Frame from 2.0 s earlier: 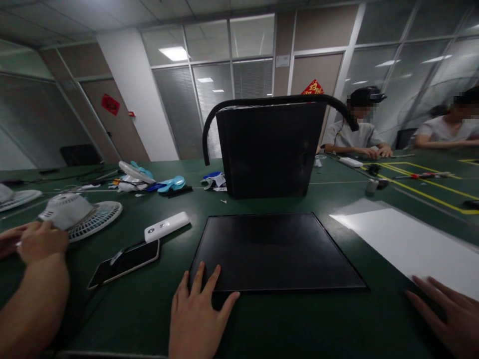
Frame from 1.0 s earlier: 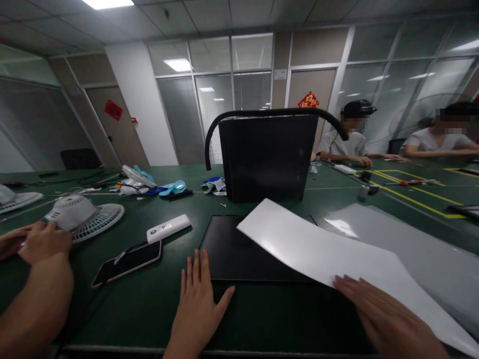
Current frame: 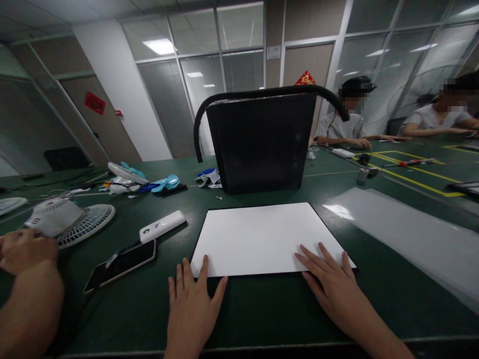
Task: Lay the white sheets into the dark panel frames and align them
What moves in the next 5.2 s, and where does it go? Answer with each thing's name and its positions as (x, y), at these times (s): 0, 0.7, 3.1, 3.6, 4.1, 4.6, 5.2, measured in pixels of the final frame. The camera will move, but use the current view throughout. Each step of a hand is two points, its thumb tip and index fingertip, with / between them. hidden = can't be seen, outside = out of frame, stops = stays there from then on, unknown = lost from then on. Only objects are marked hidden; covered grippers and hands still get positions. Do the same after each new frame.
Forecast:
translucent film sheet: (408, 232) (408, 232) (309, 239) (266, 246) (268, 242) (265, 238) (265, 239)
left hand: (221, 278)/(201, 259) (218, 279)/(199, 261) (215, 278)/(205, 261) (214, 278)/(204, 261) (216, 279)/(212, 261) (216, 277)/(208, 256) (216, 278)/(206, 261)
right hand: (306, 275)/(294, 256) (316, 269)/(323, 248) (369, 297)/(347, 275) (331, 281)/(316, 266) (333, 282)/(318, 266) (326, 281)/(315, 262) (325, 282)/(313, 261)

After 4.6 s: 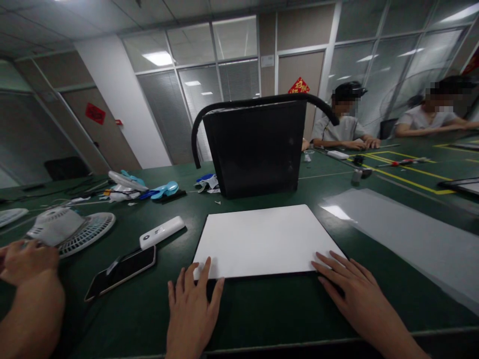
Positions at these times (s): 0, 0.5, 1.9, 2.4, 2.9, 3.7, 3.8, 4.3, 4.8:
translucent film sheet: (404, 233) (404, 233) hidden hidden hidden (267, 240) (265, 240) stops
left hand: (216, 280)/(208, 260) (216, 281)/(206, 265) (216, 282)/(205, 266) (216, 282)/(205, 265) (212, 279)/(191, 259) (215, 281)/(205, 265) (215, 281)/(205, 265) (217, 282)/(201, 264) (217, 282)/(200, 265)

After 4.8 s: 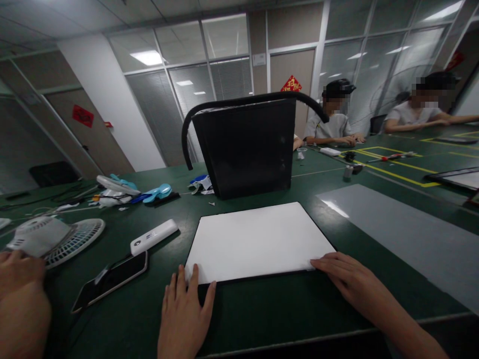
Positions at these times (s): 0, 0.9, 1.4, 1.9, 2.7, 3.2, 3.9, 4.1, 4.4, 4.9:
translucent film sheet: (395, 226) (395, 226) (360, 239) (323, 253) (255, 241) stops
left hand: (210, 285)/(193, 268) (209, 286)/(193, 268) (210, 286)/(194, 268) (208, 287)/(190, 267) (208, 287)/(196, 271) (207, 287)/(193, 271) (207, 288)/(194, 271) (207, 288)/(194, 271) (207, 288)/(194, 272) (200, 285)/(179, 272)
right hand: (331, 272)/(311, 264) (373, 290)/(362, 260) unknown

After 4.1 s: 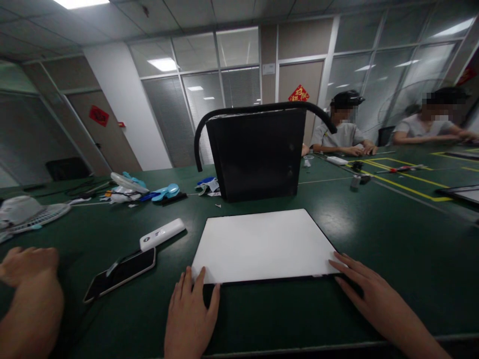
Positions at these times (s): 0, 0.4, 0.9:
left hand: (214, 287)/(201, 271) (213, 288)/(201, 271) (208, 284)/(187, 270)
right hand: (338, 281)/(328, 261) (338, 280)/(327, 261) (339, 277)/(340, 252)

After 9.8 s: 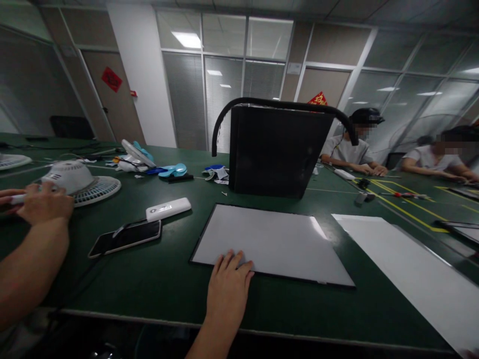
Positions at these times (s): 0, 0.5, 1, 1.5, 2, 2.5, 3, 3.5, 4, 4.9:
translucent film sheet: (408, 269) (331, 251) (284, 241) (270, 243) stops
left hand: (247, 271)/(253, 265) (247, 272)/(250, 263) (232, 266)/(228, 236) (226, 268)/(212, 245) (220, 263)/(209, 246) (219, 262)/(206, 246) (216, 261)/(205, 246) (216, 259)/(205, 248) (214, 257)/(205, 247) (213, 257)/(206, 249)

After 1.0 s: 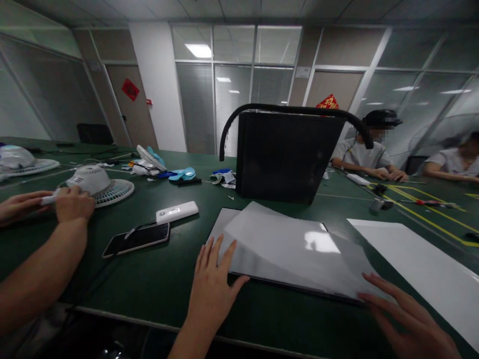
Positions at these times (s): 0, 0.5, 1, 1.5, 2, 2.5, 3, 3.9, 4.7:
translucent film sheet: (292, 249) (277, 251) stops
left hand: (238, 274)/(234, 242) (231, 274)/(219, 250) (226, 269)/(215, 251) (224, 268)/(212, 251) (222, 268)/(211, 251) (221, 265)/(212, 253) (220, 263)/(211, 252) (219, 262)/(212, 254) (219, 265)/(214, 258)
right hand: (374, 310)/(363, 297) (355, 300)/(346, 284) (351, 299)/(344, 284) (348, 299)/(341, 284) (347, 299)/(340, 283) (345, 298)/(339, 287) (346, 300)/(341, 288) (349, 298)/(341, 283) (348, 297)/(340, 281)

